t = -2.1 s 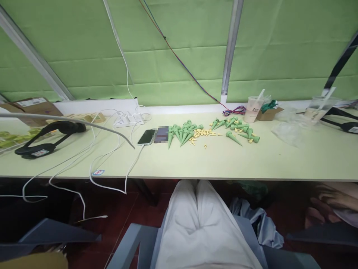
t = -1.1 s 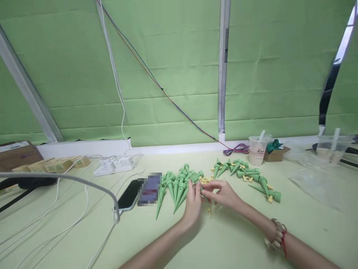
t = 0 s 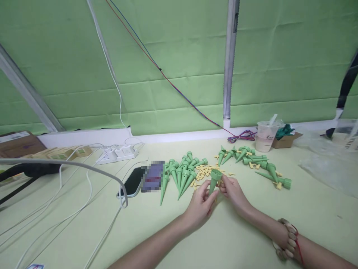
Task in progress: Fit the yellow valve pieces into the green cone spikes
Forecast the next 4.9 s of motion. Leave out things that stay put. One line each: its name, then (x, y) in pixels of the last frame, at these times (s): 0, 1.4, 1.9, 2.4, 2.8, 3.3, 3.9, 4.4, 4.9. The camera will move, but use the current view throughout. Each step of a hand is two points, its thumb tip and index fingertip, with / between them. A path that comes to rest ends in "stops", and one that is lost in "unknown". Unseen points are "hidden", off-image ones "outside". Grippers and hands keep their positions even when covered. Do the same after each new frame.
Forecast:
green cone spike: (214, 182) (204, 178) (205, 177) (205, 177) (206, 176) (205, 175) (204, 175) (203, 174) (197, 171)
left hand: (219, 190)/(217, 190) (211, 182)/(209, 190) (208, 178)/(212, 189) (209, 180)/(209, 189) (211, 181)/(209, 189) (209, 180)/(209, 188) (209, 180)/(209, 188) (208, 179)/(207, 187) (203, 175)/(204, 183)
right hand: (218, 173)/(225, 187) (212, 181)/(215, 185) (213, 182)/(216, 183) (213, 183)/(217, 187) (214, 176)/(213, 178) (213, 179)/(212, 177) (213, 178)/(210, 176) (213, 178)/(209, 175) (216, 175)/(214, 181)

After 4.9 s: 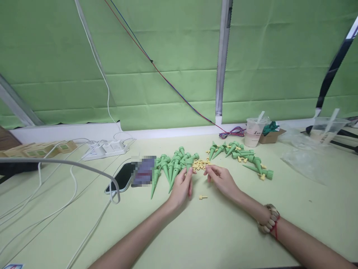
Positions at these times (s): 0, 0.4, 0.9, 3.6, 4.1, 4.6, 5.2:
green cone spike: (189, 166) (196, 170) (176, 159) (191, 165) (194, 167) (193, 166) (198, 169)
small yellow valve piece: (205, 169) (202, 174) (214, 180) hidden hidden hidden hidden
small yellow valve piece: (202, 197) (202, 197) (200, 212) (198, 171) (196, 174) (196, 172) (202, 175)
left hand: (193, 169)/(195, 177) (197, 173)/(196, 183) (180, 163)/(183, 174) (189, 170)/(189, 181) (192, 172)/(191, 180) (190, 170)/(193, 177) (195, 171)/(191, 184)
right hand: (205, 168)/(204, 175) (199, 176)/(200, 175) (198, 220)/(197, 214) (196, 174)/(196, 167) (197, 173)/(199, 172) (196, 169)/(195, 170) (203, 173)/(208, 180)

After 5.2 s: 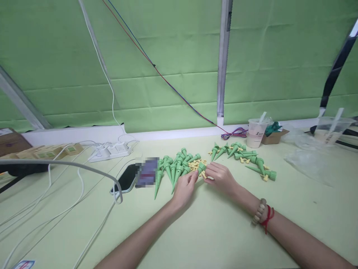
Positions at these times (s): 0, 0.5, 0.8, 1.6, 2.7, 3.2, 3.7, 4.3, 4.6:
green cone spike: (200, 170) (194, 164) (197, 167) (195, 166) (196, 170) (196, 167) (196, 166) (198, 170) (196, 170)
left hand: (197, 171)/(193, 184) (194, 169)/(191, 179) (195, 172)/(193, 180) (193, 171)/(192, 180) (195, 173)/(196, 182) (194, 172)/(195, 177) (194, 171)/(195, 177) (197, 175)/(196, 173) (196, 175)/(195, 180)
right hand: (206, 174)/(210, 180) (200, 170)/(197, 172) (200, 172)/(204, 173) (198, 174)/(198, 175) (201, 175)/(204, 180) (198, 175)/(201, 175) (202, 169)/(200, 170) (202, 172)/(201, 173) (201, 175)/(204, 179)

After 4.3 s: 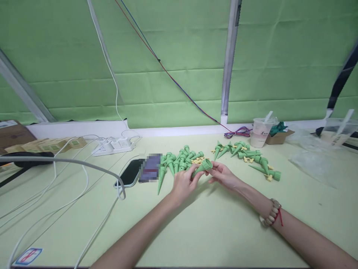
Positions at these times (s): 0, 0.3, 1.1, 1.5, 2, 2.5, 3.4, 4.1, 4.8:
left hand: (201, 171)/(199, 170) (200, 172)/(199, 177) (198, 170)/(198, 175) (201, 170)/(201, 178) (195, 168)/(197, 174) (196, 168)/(197, 175) (197, 167)/(196, 177) (200, 171)/(197, 173) (197, 169)/(196, 173)
right hand: (207, 169)/(205, 170) (205, 172)/(209, 176) (203, 171)/(204, 168) (208, 171)/(214, 173) (205, 171)/(205, 174) (205, 172)/(208, 174) (203, 172)/(205, 177) (204, 171)/(211, 173) (203, 170)/(204, 175)

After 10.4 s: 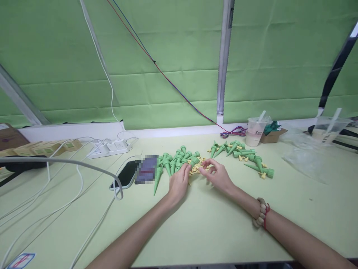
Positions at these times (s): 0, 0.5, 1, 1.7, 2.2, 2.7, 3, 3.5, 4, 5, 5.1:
green cone spike: (193, 162) (186, 165) (187, 165) (191, 168) (192, 175) hidden hidden hidden hidden hidden (184, 181)
green cone spike with yellow valve: (258, 163) (258, 163) (258, 163) (257, 159) (231, 153) (200, 173) (195, 171) (193, 172) (193, 175) (199, 186) (203, 188)
small yellow valve piece: (200, 169) (206, 163) hidden hidden hidden hidden hidden hidden hidden hidden hidden
left hand: (189, 167)/(191, 172) (183, 160)/(179, 161) (180, 166)/(185, 158) (192, 172)/(196, 169) (197, 174)/(197, 165) (199, 172)/(197, 163) (196, 172)/(195, 162) (197, 175)/(196, 162) (197, 175)/(199, 165) unknown
right hand: (199, 168)/(202, 167) (204, 165)/(207, 164) (212, 166)/(211, 155) (258, 160)/(256, 156) (225, 151)/(227, 139) (202, 175)/(196, 163) (201, 169)/(201, 165) (203, 167)/(205, 169) (200, 170)/(205, 176) (204, 170)/(211, 181) (207, 173)/(215, 183)

